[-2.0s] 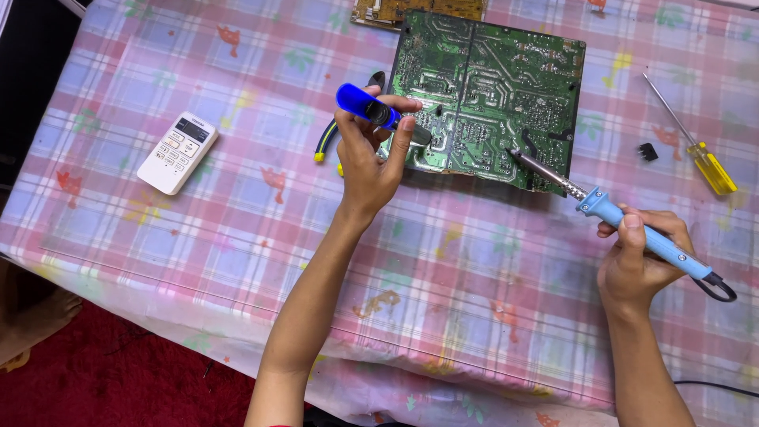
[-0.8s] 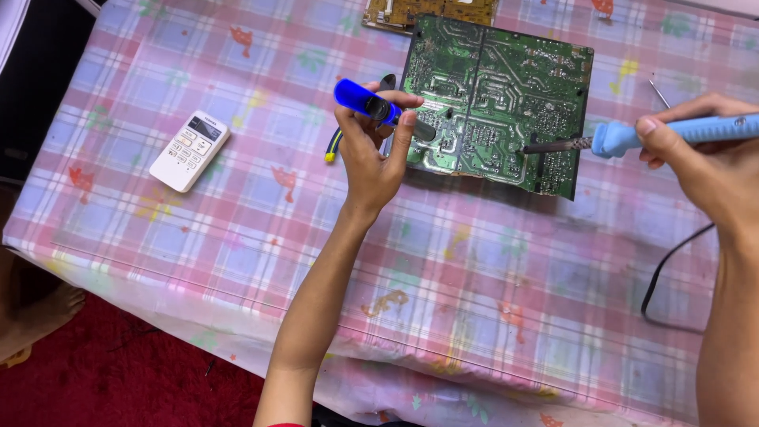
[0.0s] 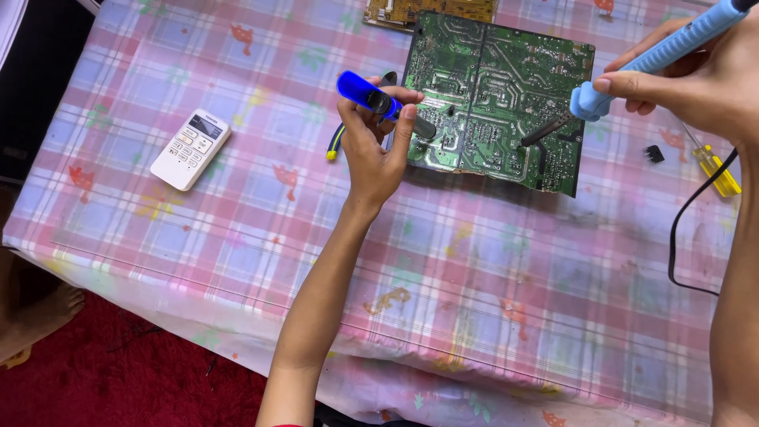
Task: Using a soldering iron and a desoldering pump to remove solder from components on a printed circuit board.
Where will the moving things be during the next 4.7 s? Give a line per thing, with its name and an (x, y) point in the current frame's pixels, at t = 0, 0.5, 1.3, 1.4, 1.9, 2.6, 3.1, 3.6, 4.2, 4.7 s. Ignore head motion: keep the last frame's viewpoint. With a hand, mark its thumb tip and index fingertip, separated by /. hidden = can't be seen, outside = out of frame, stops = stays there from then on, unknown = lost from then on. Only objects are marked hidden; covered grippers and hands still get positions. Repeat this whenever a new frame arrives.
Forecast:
light blue soldering iron: (605, 91) (613, 96) (601, 98) (601, 97) (601, 93) (589, 92) (600, 88) (607, 161) (655, 134) (652, 134)
blue and silver desoldering pump: (385, 104) (387, 106) (387, 105) (386, 105) (385, 104) (386, 106) (389, 108) (400, 113) stops
left hand: (408, 108)/(378, 84) (411, 110)/(383, 86) (411, 109)/(383, 87) (411, 110)/(383, 87) (410, 109)/(382, 86) (410, 108)/(380, 85) (413, 112)/(385, 87) (426, 119)/(401, 94) stops
right hand: (596, 81)/(615, 71) (605, 85)/(624, 77) (589, 97)/(600, 78) (589, 95)/(601, 77) (588, 86)/(605, 76) (573, 85)/(589, 77) (591, 70)/(601, 73) (607, 141)/(620, 160) (686, 108)/(688, 122) (683, 109)/(684, 124)

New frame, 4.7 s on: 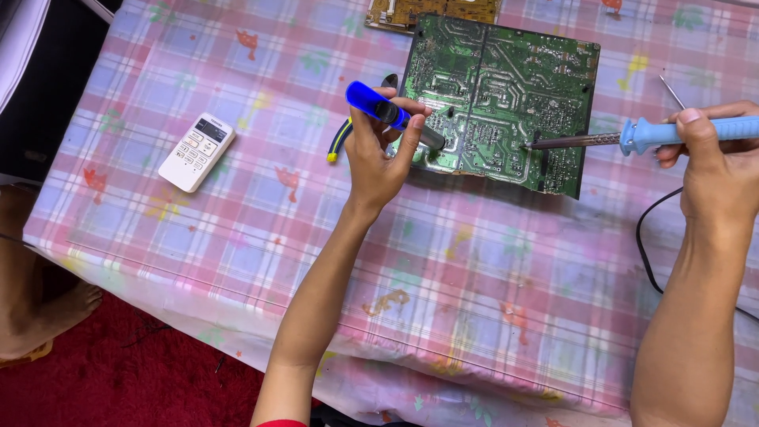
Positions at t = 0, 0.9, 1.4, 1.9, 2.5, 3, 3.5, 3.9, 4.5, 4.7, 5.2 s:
light blue soldering iron: (656, 135) (631, 142) (587, 82) (586, 69) (597, 80) (587, 80) (586, 81) (586, 81) (588, 80) (587, 82) (580, 82)
right hand: (688, 110)/(689, 125) (639, 112)/(650, 134) (587, 65)/(591, 73) (571, 49)/(596, 59) (585, 62)/(602, 65) (571, 68)/(591, 67) (567, 69)/(589, 69) (569, 67)/(592, 70) (572, 67)/(594, 71) (569, 68)/(591, 73) (565, 77)/(576, 77)

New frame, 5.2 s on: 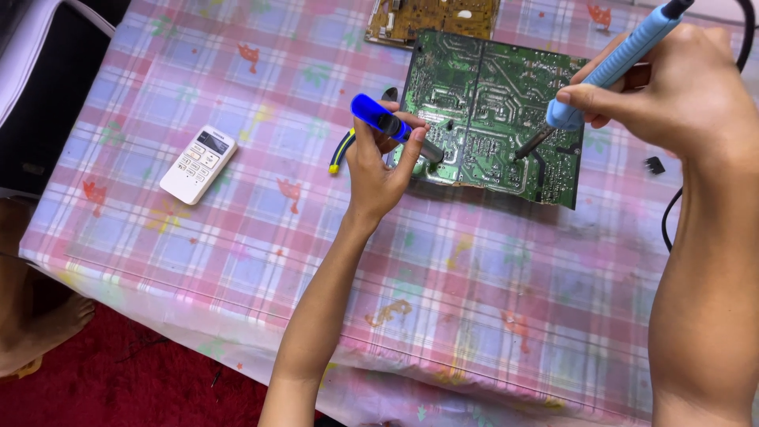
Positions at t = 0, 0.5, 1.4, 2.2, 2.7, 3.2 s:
light blue soldering iron: (579, 98) (624, 123) (644, 197) (645, 200) (637, 211) (631, 220)
right hand: (565, 93)/(574, 94) (616, 109)/(624, 108) (660, 188)/(655, 194) (659, 193)/(657, 198) (642, 214)/(650, 208) (633, 227)/(644, 219)

